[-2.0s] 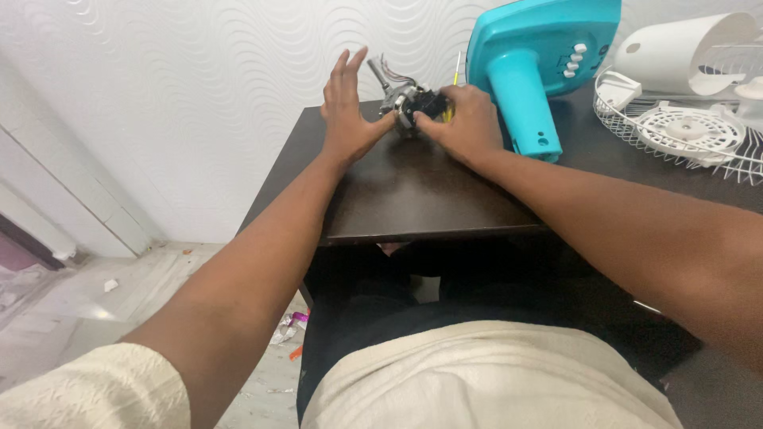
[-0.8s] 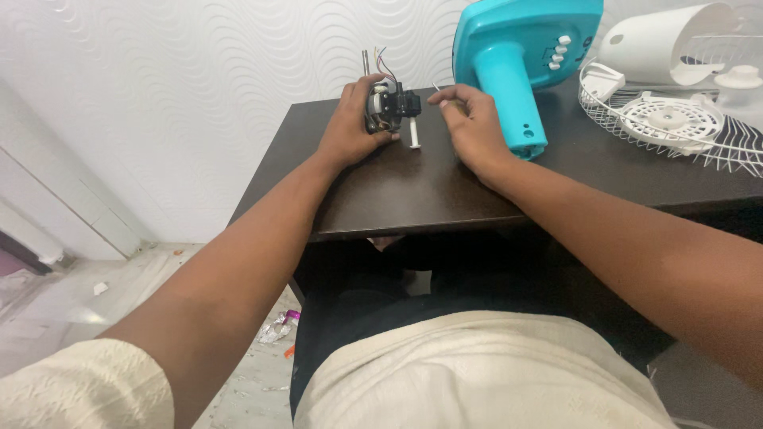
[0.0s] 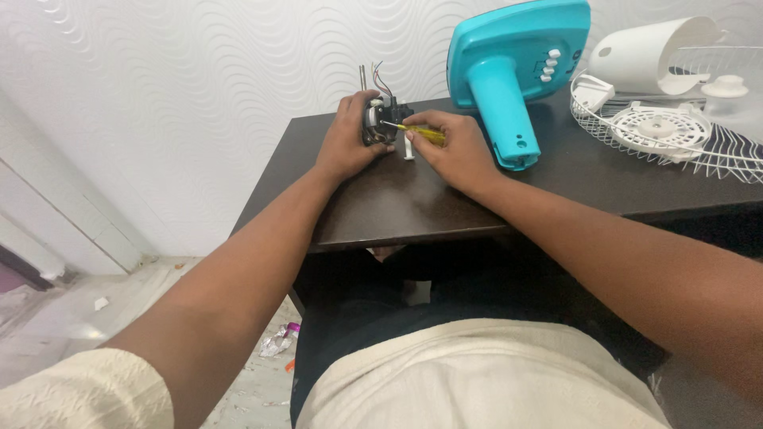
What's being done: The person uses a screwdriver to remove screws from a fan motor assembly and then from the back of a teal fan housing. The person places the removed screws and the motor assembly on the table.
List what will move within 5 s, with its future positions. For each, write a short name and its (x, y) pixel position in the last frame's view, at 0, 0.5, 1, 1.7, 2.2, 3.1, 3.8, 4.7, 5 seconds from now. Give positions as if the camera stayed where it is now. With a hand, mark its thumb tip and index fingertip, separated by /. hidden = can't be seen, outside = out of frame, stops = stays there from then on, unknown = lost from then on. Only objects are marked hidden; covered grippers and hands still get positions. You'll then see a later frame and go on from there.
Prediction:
yellow-handled screwdriver: (422, 132) (423, 133) (423, 133) (425, 130) (424, 126) (417, 112) (418, 105) (411, 114) (407, 115)
right hand: (408, 134)/(406, 123) (410, 134)/(407, 122) (408, 131)/(410, 122) (412, 127)/(414, 118) (411, 121)/(413, 116) (402, 115)/(421, 113) (403, 118)/(420, 109) (405, 126)/(416, 115) (406, 129)/(421, 120)

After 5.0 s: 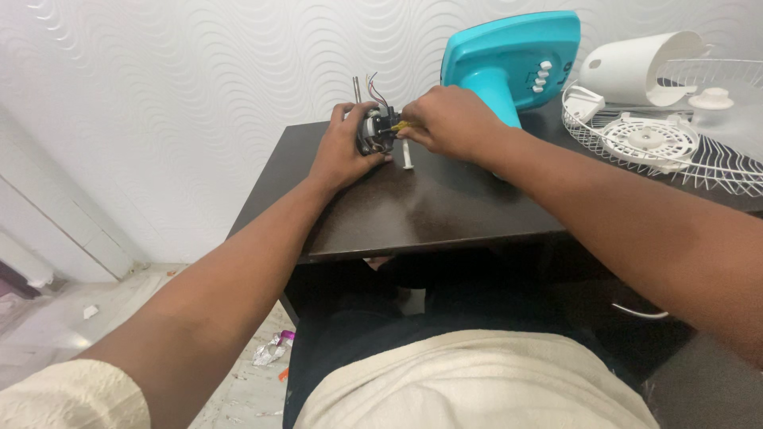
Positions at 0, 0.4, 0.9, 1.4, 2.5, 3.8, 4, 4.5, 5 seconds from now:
yellow-handled screwdriver: (404, 125) (402, 127) (401, 131) (399, 132) (398, 127) (417, 124) (414, 124) (392, 131) (389, 132)
right hand: (403, 139)/(418, 130) (404, 140)/(418, 133) (403, 143)/(421, 138) (405, 144)/(422, 132) (403, 140)/(403, 138) (402, 131)/(412, 127) (400, 133)/(408, 128) (400, 136)/(414, 130) (399, 140)/(402, 133)

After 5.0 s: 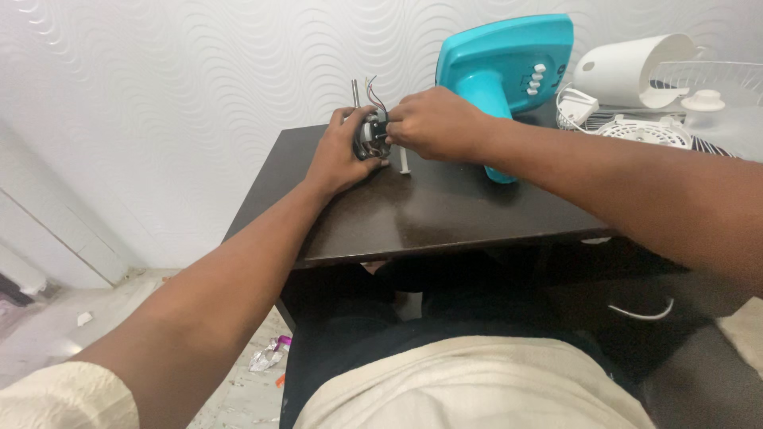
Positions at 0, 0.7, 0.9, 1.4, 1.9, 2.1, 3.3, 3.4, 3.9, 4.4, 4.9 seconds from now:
yellow-handled screwdriver: (385, 136) (385, 136) (387, 137) (392, 138) (401, 137) (405, 142) (418, 143) (418, 141) (405, 135) (406, 134) (420, 129)
right hand: (396, 144)/(398, 137) (406, 141)/(404, 136) (401, 139)/(404, 133) (396, 141)/(420, 138) (391, 147)/(412, 135) (400, 141)/(414, 138) (396, 130)/(416, 142) (398, 136)/(417, 139) (403, 120)/(423, 135) (404, 127)/(425, 137) (405, 136)/(420, 129)

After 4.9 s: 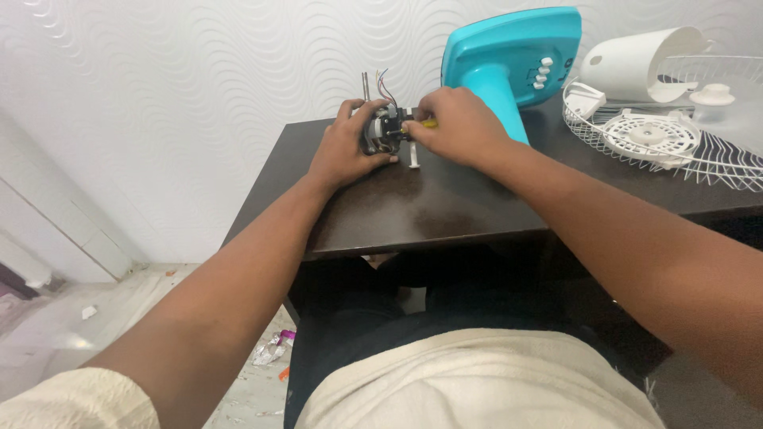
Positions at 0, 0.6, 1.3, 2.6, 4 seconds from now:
left hand: (394, 162)/(386, 100) (394, 163)/(385, 100) (399, 152)/(383, 97) (388, 145)/(382, 119) (392, 140)/(386, 126)

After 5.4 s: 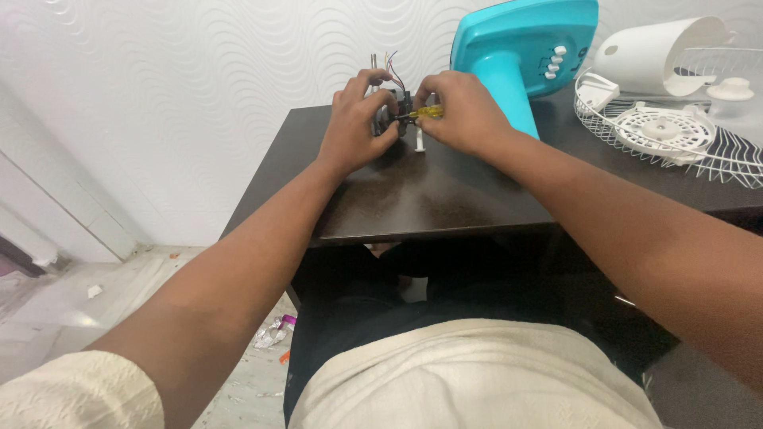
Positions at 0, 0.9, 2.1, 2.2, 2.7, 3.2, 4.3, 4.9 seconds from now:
yellow-handled screwdriver: (427, 112) (440, 144) (438, 137) (436, 140) (438, 126) (435, 119) (426, 115) (428, 119)
left hand: (395, 128)/(389, 115) (397, 130)/(390, 116) (400, 126)/(393, 115) (403, 128)/(392, 105) (395, 133)/(390, 96) (397, 132)/(392, 96) (398, 127)/(392, 113) (397, 126)/(393, 112)
right hand: (417, 120)/(422, 107) (426, 141)/(433, 129) (431, 138)/(437, 127) (432, 140)/(438, 130) (424, 123)/(428, 121) (422, 123)/(427, 114) (411, 117)/(414, 111) (426, 128)/(416, 118)

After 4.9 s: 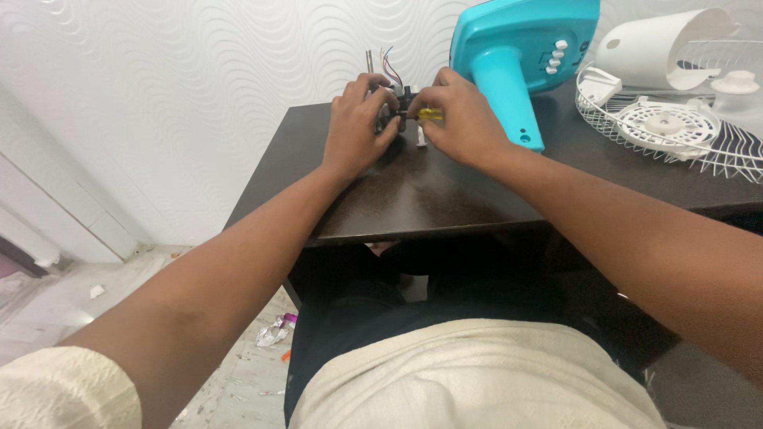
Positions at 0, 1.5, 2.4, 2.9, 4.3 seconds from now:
metal fan motor assembly with black gearbox: (390, 108) (407, 107) (412, 102) (401, 99) (401, 99)
yellow-handled screwdriver: (428, 114) (450, 130) (451, 130) (467, 89) (462, 118)
left hand: (397, 122)/(392, 108) (394, 116)/(391, 97) (399, 118)/(395, 107) (429, 95)/(422, 90) (446, 93)/(450, 100)
right hand: (426, 124)/(416, 114) (438, 134)/(437, 124) (437, 131)/(436, 124) (450, 93)/(447, 93) (460, 90)/(447, 105)

